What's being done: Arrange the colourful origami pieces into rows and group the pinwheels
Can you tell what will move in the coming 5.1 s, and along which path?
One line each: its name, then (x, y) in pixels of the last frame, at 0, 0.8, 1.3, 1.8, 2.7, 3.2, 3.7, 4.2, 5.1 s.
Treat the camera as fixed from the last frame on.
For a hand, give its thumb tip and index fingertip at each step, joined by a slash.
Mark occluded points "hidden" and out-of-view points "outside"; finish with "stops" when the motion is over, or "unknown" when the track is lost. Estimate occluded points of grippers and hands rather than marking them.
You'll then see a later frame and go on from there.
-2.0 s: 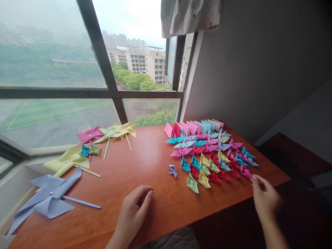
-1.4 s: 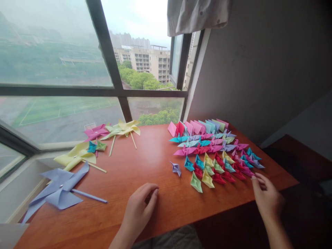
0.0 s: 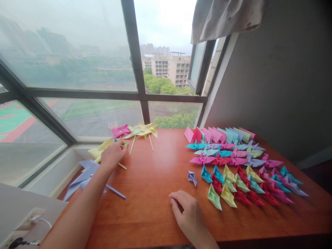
light green paper boat: (124, 145) (169, 185) (168, 191) (179, 192) (306, 198) (309, 201) (309, 207) (299, 196) (298, 195)
left hand: (127, 146)/(124, 147) (158, 182)/(164, 185) (158, 190)/(165, 189) (156, 185)/(160, 183) (158, 186)/(161, 184) stops
right hand: (175, 200)/(168, 200) (182, 194)/(176, 188) (179, 195)/(173, 192) (193, 205)/(186, 200) (326, 216)/(321, 208) (331, 221)/(326, 214) (330, 227)/(326, 220) (315, 210)/(310, 204) (310, 205)/(306, 199)

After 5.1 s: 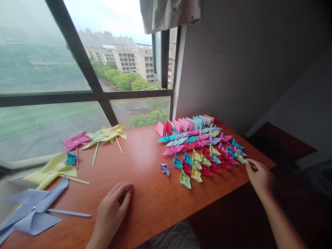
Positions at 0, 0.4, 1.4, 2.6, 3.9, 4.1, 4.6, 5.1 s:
blue paper boat: (71, 159) (71, 159) (71, 159) (72, 160) (138, 194) (139, 197) (222, 163) (257, 162)
left hand: (131, 190)/(134, 188) (131, 190)/(134, 189) (130, 192)/(134, 191) (69, 165)/(69, 165) (132, 194)/(138, 189) stops
right hand: (248, 164)/(247, 160) (248, 164)/(247, 161) (233, 167)/(231, 162) (147, 200)/(140, 202) (151, 193)/(147, 194) (152, 199)/(147, 202) (235, 174)/(233, 169) (268, 170)/(265, 167)

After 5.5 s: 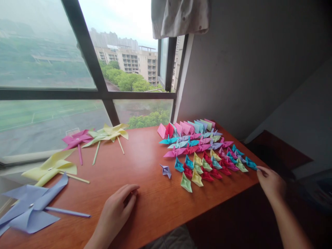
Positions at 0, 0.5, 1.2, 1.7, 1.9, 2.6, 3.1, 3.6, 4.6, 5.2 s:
lavender paper pinwheel: (31, 207) (31, 207) (31, 207) (31, 207) (31, 207) (31, 207) (21, 214) outside (100, 167) (113, 160)
left hand: (136, 193)/(140, 190) (136, 194)/(140, 190) (136, 193)/(140, 191) (135, 195)/(140, 193) (132, 196)/(138, 194) (75, 221)/(75, 221) (69, 234)/(73, 227) (54, 248)/(61, 240) (121, 196)/(122, 199) (94, 190)/(97, 192)
right hand: (259, 172)/(257, 168) (258, 172)/(256, 168) (261, 172)/(258, 168) (240, 170)/(238, 164) (200, 181)/(196, 176) (149, 206)/(143, 206) (80, 230)/(85, 220) (70, 230)/(73, 224) (133, 203)/(130, 207) (138, 199)/(133, 201)

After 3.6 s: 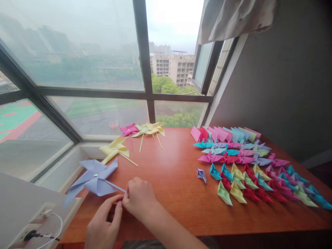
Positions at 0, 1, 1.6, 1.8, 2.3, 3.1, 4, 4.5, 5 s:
lavender paper pinwheel: (95, 176) (151, 153) (160, 150) (158, 151) (173, 144) (180, 142) (184, 132) (185, 130) (185, 129)
left hand: (122, 203)/(123, 199) (166, 181)/(164, 184) (147, 170)/(147, 172) (140, 159)/(139, 161) (156, 149)/(153, 150) (179, 173)/(183, 167) (184, 153)/(185, 153) (184, 150)/(185, 150) (186, 148)/(187, 148)
right hand: (128, 195)/(129, 191) (172, 191)/(171, 194) (177, 189)/(173, 189) (177, 189)/(173, 189) (183, 178)/(179, 177) (185, 184)/(179, 174) (183, 186)/(177, 177) stops

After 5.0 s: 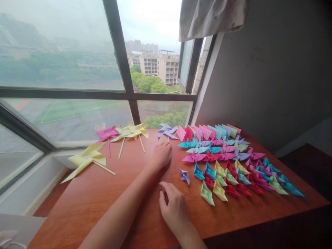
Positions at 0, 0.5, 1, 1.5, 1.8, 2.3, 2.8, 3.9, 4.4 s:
yellow paper pinwheel: (137, 129) (137, 129) (137, 129) (137, 129) (137, 130) (137, 131) (140, 127) (169, 137) (169, 139)
left hand: (170, 150)/(171, 150) (169, 155)/(171, 150) (166, 154)/(168, 150) (145, 147)/(141, 145) unknown
right hand: (165, 193)/(158, 185) (164, 193)/(157, 187) (164, 193)/(157, 188) (164, 194)/(157, 189) (164, 194)/(157, 189) (163, 194)/(156, 191) (163, 195)/(156, 191) (163, 194)/(156, 194) (165, 195)/(160, 198)

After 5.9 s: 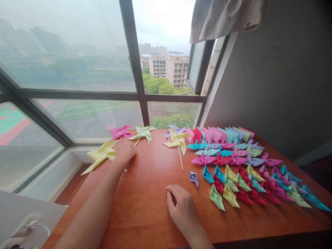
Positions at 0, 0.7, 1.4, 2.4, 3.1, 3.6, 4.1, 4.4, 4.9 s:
pale green paper pinwheel: (143, 133) (162, 135) (179, 154) stops
yellow paper pinwheel: (102, 154) (102, 154) (102, 154) (102, 154) (102, 154) (108, 149) (124, 143) (157, 135) (174, 128)
left hand: (136, 148)/(132, 147) (156, 165)/(157, 165) (178, 183)/(180, 178) (137, 167)/(137, 167) (110, 173)/(105, 174) (103, 180)/(99, 183) (133, 172)/(129, 169) (163, 166)/(161, 168) (176, 147)/(174, 149)
right hand: (171, 193)/(165, 192) (171, 194)/(164, 192) (179, 204)/(172, 206) (181, 201)/(174, 201) (179, 203)/(172, 202) (179, 203)/(172, 202) (175, 200)/(168, 199) (168, 182)/(163, 180) (174, 176)/(169, 177)

